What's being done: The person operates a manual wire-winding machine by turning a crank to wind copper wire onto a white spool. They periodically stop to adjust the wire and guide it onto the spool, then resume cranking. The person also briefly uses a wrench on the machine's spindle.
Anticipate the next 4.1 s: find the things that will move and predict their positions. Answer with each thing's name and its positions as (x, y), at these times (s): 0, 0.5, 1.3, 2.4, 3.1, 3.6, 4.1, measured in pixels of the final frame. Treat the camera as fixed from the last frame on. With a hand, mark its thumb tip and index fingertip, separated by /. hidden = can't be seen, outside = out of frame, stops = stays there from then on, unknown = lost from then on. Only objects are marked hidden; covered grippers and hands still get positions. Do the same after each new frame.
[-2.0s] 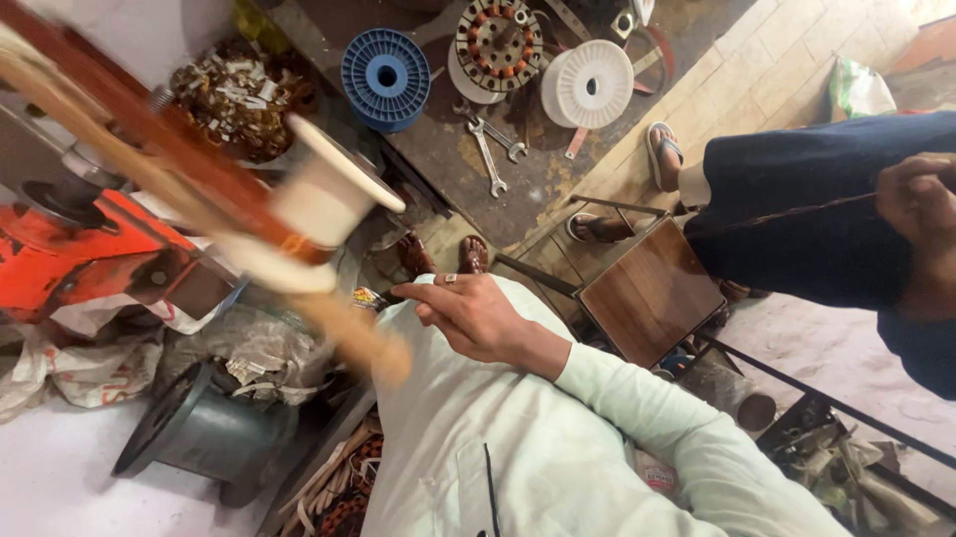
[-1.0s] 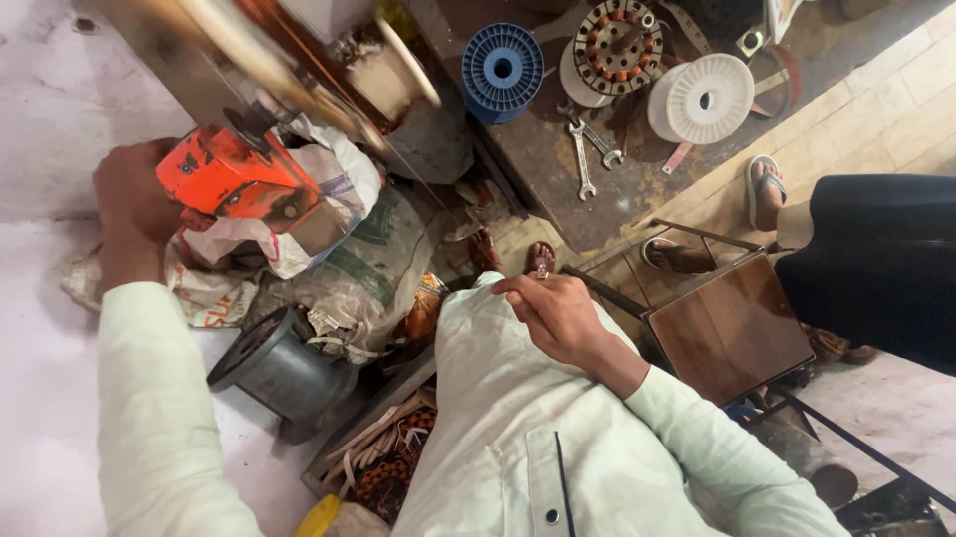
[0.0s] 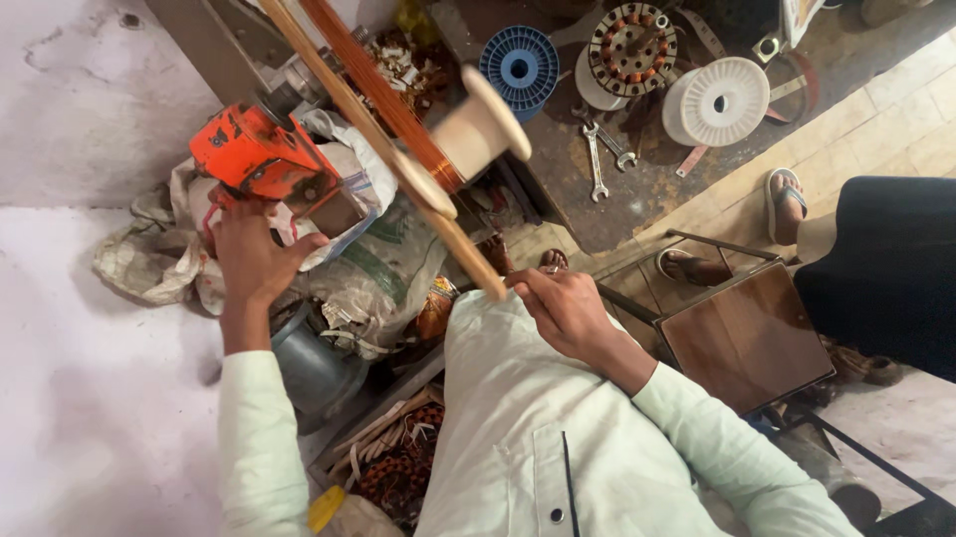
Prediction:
wooden winding arm with white spools and copper coil: (351, 97) (315, 51) (345, 56) (349, 55) (339, 71) (245, 81) (296, 57)
orange crank with yellow handle: hidden (246, 210) (276, 220) (287, 226) (270, 226) (243, 239) (264, 254)
left hand: (334, 241)/(281, 189) (347, 252)/(281, 213) (345, 229)/(291, 239) (338, 214)/(295, 242) (317, 215)/(279, 240) (277, 242)/(249, 258) (309, 249)/(270, 259)
right hand: (518, 286)/(510, 282) (516, 289)/(511, 285) (504, 273)/(508, 272) (504, 273)/(508, 274) (499, 275)/(504, 276) (488, 278)/(501, 280) (504, 284)/(501, 278)

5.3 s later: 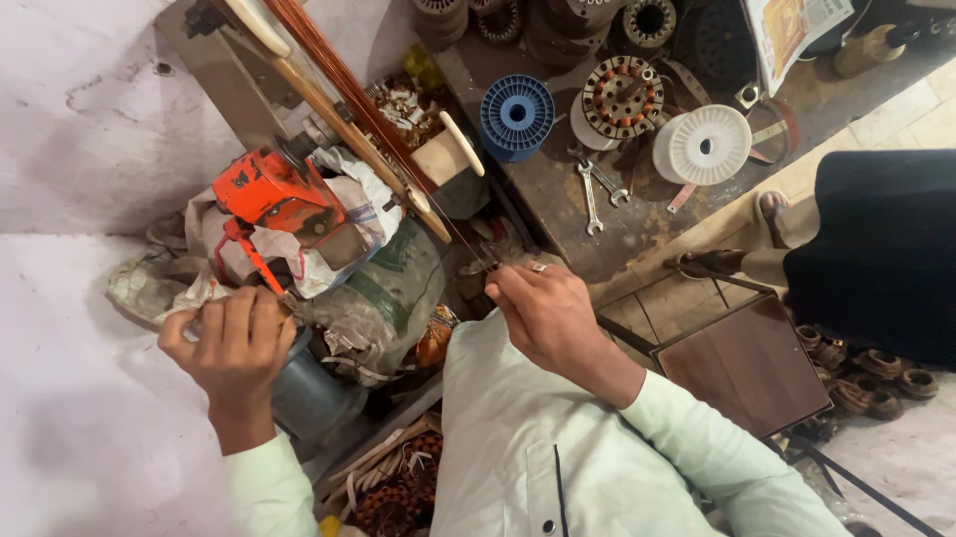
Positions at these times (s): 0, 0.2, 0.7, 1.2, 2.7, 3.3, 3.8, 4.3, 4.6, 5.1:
wooden winding arm with white spools and copper coil: (344, 112) (346, 121) (368, 113) (379, 144) (387, 155) (400, 136) (384, 143) (392, 126) (402, 114) (385, 124)
orange crank with yellow handle: (269, 306) (271, 309) (267, 303) (255, 312) (171, 278) (158, 287) (173, 340) (173, 340) (173, 340) (185, 348)
left hand: (266, 296)/(262, 300) (260, 301)/(265, 305) (255, 297)/(254, 295) (235, 305)/(238, 312) (193, 269)/(148, 249) (333, 257)/(302, 237) (368, 267)/(471, 249) (446, 253)/(459, 270) (453, 252)/(465, 261) (461, 260)/(463, 251)
right hand: (495, 291)/(499, 291) (484, 308)/(490, 304) (514, 292)/(530, 303) (516, 314)/(530, 318) (517, 300)/(522, 294) (511, 292)/(503, 275) (520, 321)/(515, 318) (509, 293)/(509, 265) (445, 233)/(451, 191) (400, 194)/(401, 181)

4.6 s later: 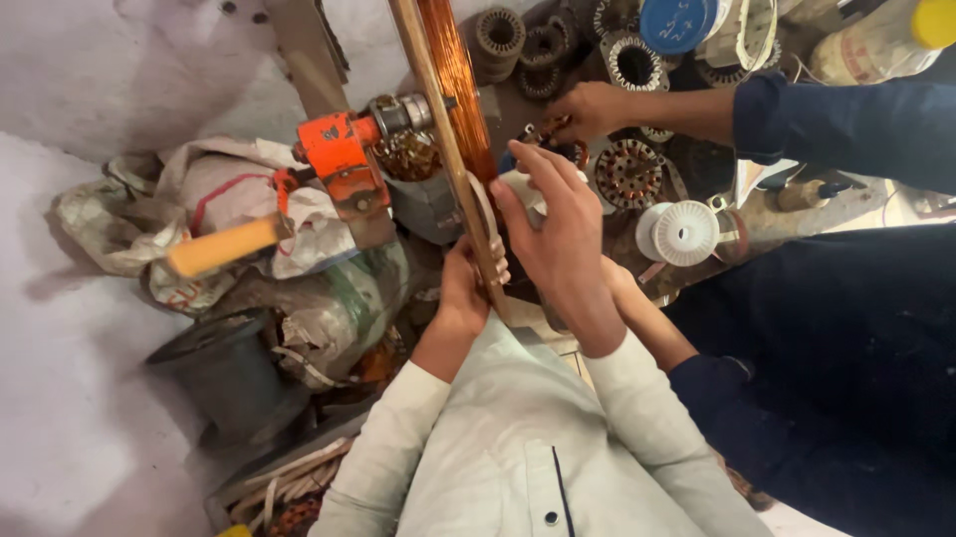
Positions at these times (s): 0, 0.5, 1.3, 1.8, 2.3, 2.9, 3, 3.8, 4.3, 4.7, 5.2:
wooden winding arm with white spools and copper coil: (448, 112) (440, 114) (384, 131) (375, 135) (395, 116) stops
orange crank with yellow handle: (232, 245) (223, 257) (222, 283) (196, 277) (179, 263) stops
small bundle of scrap copper wire: hidden hidden (657, 205) (657, 205) (651, 196) (664, 202) (665, 217) (662, 221) (492, 300) (523, 275) (563, 243)
left hand: (477, 235)/(488, 244) (479, 248)/(482, 240) (430, 123)/(415, 138) (413, 129)/(404, 139) (591, 212)/(582, 219) (635, 215)/(638, 218) (644, 215)/(645, 218) (648, 218)/(652, 220) (500, 295)/(498, 290) (514, 275)/(509, 273) (584, 278)/(568, 251)
right hand: (502, 188)/(516, 151) (470, 147)/(472, 138) (430, 191)/(440, 149) (641, 204)/(650, 198) (639, 195)/(639, 197) (651, 231)/(644, 234) (658, 245)/(653, 245) (702, 236)/(701, 222) (564, 288)/(570, 286) (559, 303)/(559, 297) (558, 249)/(554, 245)

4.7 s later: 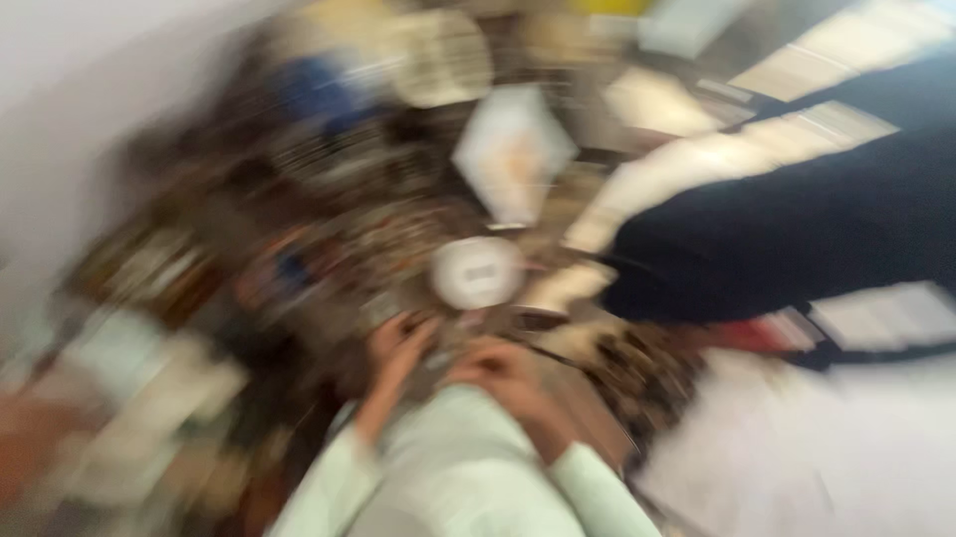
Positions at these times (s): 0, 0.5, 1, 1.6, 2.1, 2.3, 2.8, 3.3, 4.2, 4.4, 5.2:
wooden winding arm with white spools and copper coil: (277, 176) (277, 176) (277, 176) (277, 176) (277, 176) (277, 176) (281, 163) (252, 150) (286, 86) (270, 88) (292, 103)
orange crank with yellow handle: (10, 320) (10, 320) (10, 320) (10, 320) (10, 320) (10, 320) (16, 334) outside outside stops
small bundle of scrap copper wire: (431, 334) (478, 308) stops
short piece of tie wire: hidden (421, 335) (409, 357) (411, 367) (415, 342) (392, 333) (397, 293) (321, 200) (260, 203) (241, 205) (260, 216)
left hand: (430, 326)/(427, 321) (489, 347)/(482, 312) (78, 383)/outside (312, 363)/(326, 334) (394, 329)/(412, 342) (405, 341)/(416, 355) (252, 258)/(233, 236) (262, 220)/(251, 222) (266, 225)/(269, 215) (236, 224)/(260, 219) (246, 222)/(280, 209)
right hand: (451, 381)/(452, 375) (428, 351)/(425, 346) (423, 366)/(413, 352) (429, 377)/(422, 366) (449, 362)/(432, 330) (399, 340)/(398, 324) (425, 266)/(418, 270) (380, 175)/(377, 185) (262, 197)/(268, 183) (246, 200)/(251, 190) (240, 210)/(253, 213)

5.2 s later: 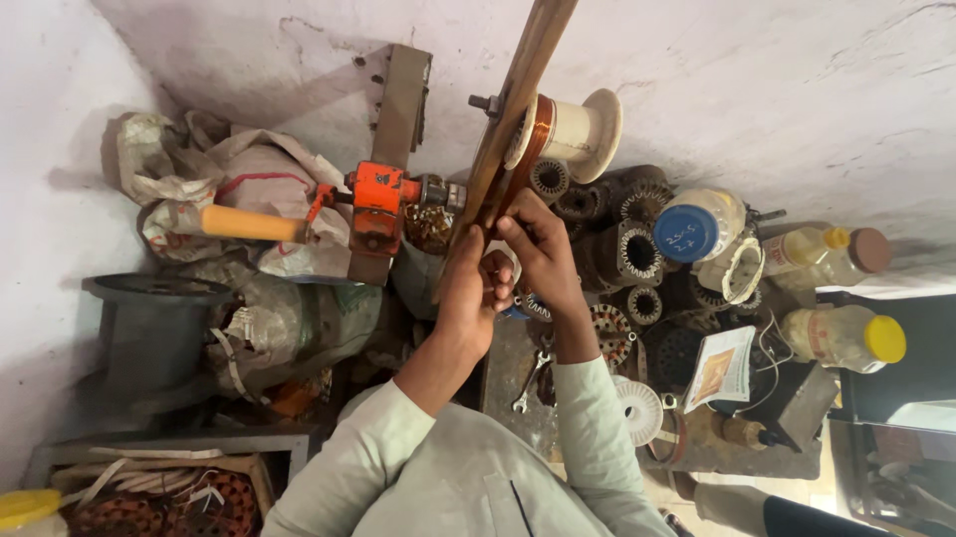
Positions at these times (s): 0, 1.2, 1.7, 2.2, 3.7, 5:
wooden winding arm with white spools and copper coil: (503, 164) (496, 170) (490, 177) (511, 182) (527, 178) (526, 180)
left hand: (474, 229)/(498, 229) (485, 225)/(503, 244) (488, 226)/(505, 252) (496, 236)/(506, 233) (508, 255)/(503, 225) (514, 268)/(501, 219)
right hand: (499, 219)/(499, 225) (502, 223)/(507, 227) (509, 242)/(514, 225) (514, 229)/(511, 236) (519, 238)/(515, 240) (515, 237)/(519, 229)

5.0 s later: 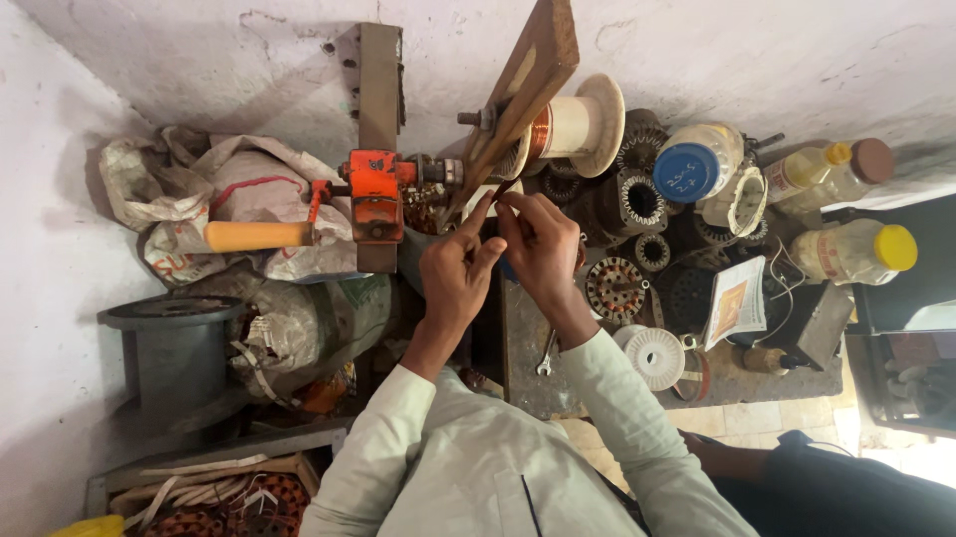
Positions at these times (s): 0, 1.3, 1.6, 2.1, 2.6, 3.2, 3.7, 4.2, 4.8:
orange crank with yellow handle: (261, 234) (261, 234) (261, 234) (261, 234) (261, 234) (261, 234) (261, 234) (261, 234) (320, 250)
short piece of tie wire: (497, 198) (500, 198) (499, 198) (499, 204) (501, 201) (498, 202) (503, 204) (503, 216) (529, 217)
left hand: (505, 241)/(485, 192) (513, 249)/(488, 194) (506, 254)/(490, 193) (505, 255)/(490, 193) (508, 251)/(492, 191) (507, 252)/(489, 193) (509, 252)/(493, 194) (493, 215)/(495, 192) (510, 220)/(500, 201)
right hand: (502, 209)/(505, 199) (504, 208)/(509, 200) (510, 205)/(509, 206) (505, 205)/(509, 206) (505, 205)/(511, 197) (504, 213)/(511, 197) (508, 210)/(512, 205) (519, 210)/(516, 235) (599, 196)/(572, 225)

